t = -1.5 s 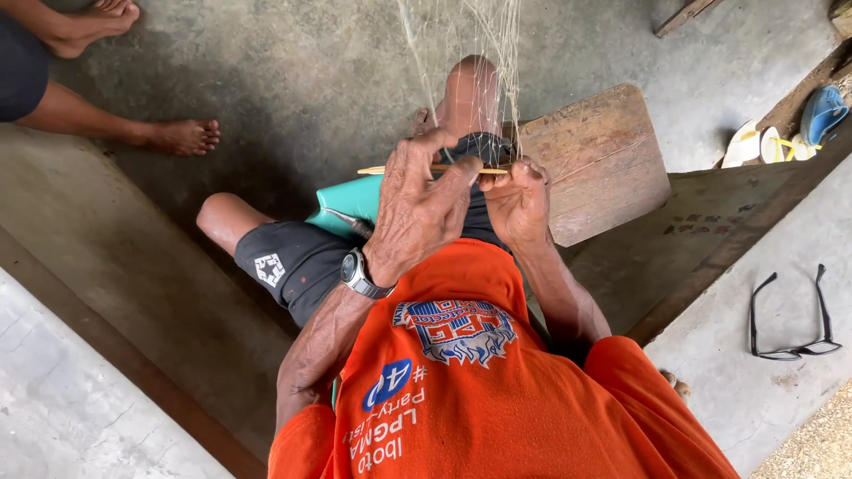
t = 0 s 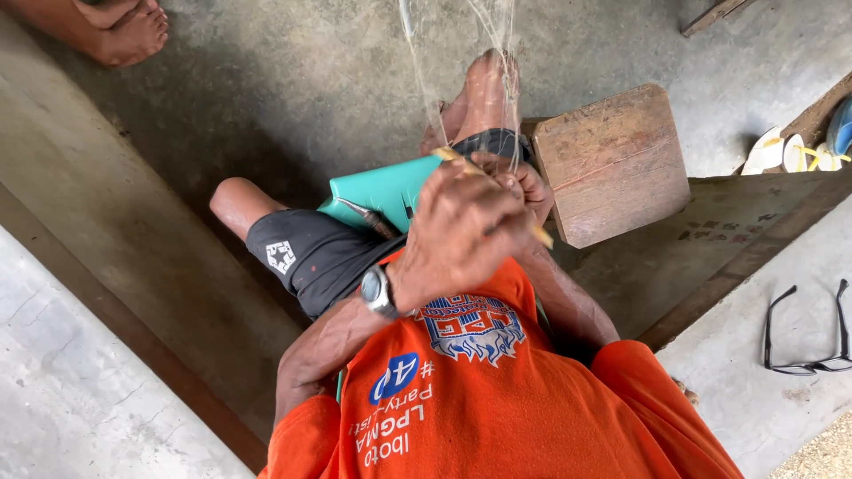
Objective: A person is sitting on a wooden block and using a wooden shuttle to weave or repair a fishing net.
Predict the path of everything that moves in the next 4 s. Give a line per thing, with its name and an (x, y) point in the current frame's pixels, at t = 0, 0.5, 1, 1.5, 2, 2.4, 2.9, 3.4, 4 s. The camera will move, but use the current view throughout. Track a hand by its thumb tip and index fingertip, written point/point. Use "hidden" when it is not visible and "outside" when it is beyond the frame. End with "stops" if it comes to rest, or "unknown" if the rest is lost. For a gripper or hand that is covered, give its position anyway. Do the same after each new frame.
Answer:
wooden netting shuttle: (493, 197) (436, 340) (440, 268) (488, 287) (449, 218) (432, 188) (442, 142) (449, 143) (493, 314)
translucent fishing net: (473, 73) (498, 80) (493, 95) (507, 84) (511, 71) (518, 61) (509, 61) (502, 55) (490, 45)
left hand: (515, 224)/(526, 219) (477, 326)/(462, 326) (460, 242)/(477, 223) (534, 293)/(534, 252) (489, 230)/(486, 190) (473, 175)/(477, 161) (501, 127)/(503, 136) (508, 139)/(510, 141) (527, 319)/(537, 314)
right hand: (505, 171)/(485, 194) (531, 166)/(512, 178) (526, 182)/(510, 178) (528, 212)/(518, 193) (548, 154)/(531, 168) (559, 150)/(537, 166) (549, 168)/(530, 183) (545, 172)/(529, 187) (538, 155)/(523, 171)

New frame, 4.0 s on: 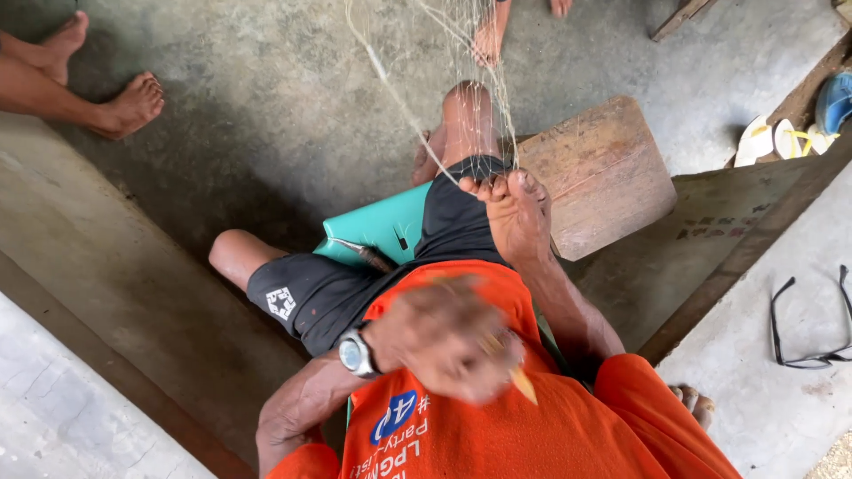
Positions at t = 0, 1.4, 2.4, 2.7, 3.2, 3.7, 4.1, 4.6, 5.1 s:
wooden netting shuttle: (487, 341) (441, 230) stops
translucent fishing net: (455, 87) (519, 139) (539, 93) (547, 99) (532, 111) (539, 125) (570, 135) (575, 135) (563, 93)
small dark-handled knife: (365, 253) (349, 249) (496, 225) (490, 187) (518, 195) (502, 235) (348, 214) (341, 246) (357, 248)
left hand: (512, 347)/(519, 341) (345, 241)/(341, 239) (491, 224)/(504, 229) (485, 195)/(504, 195) (508, 185)/(514, 215) (510, 219)/(502, 251) (339, 187)/(362, 206) (336, 230)/(340, 235) (350, 230)/(333, 227)
right hand: (515, 181)/(502, 198) (534, 230)/(537, 230) (527, 192)/(529, 193) (549, 197)/(550, 190) (529, 212)/(534, 203) (529, 211)/(532, 203) (571, 188)/(574, 180) (592, 188)/(593, 180) (627, 161)/(605, 166)

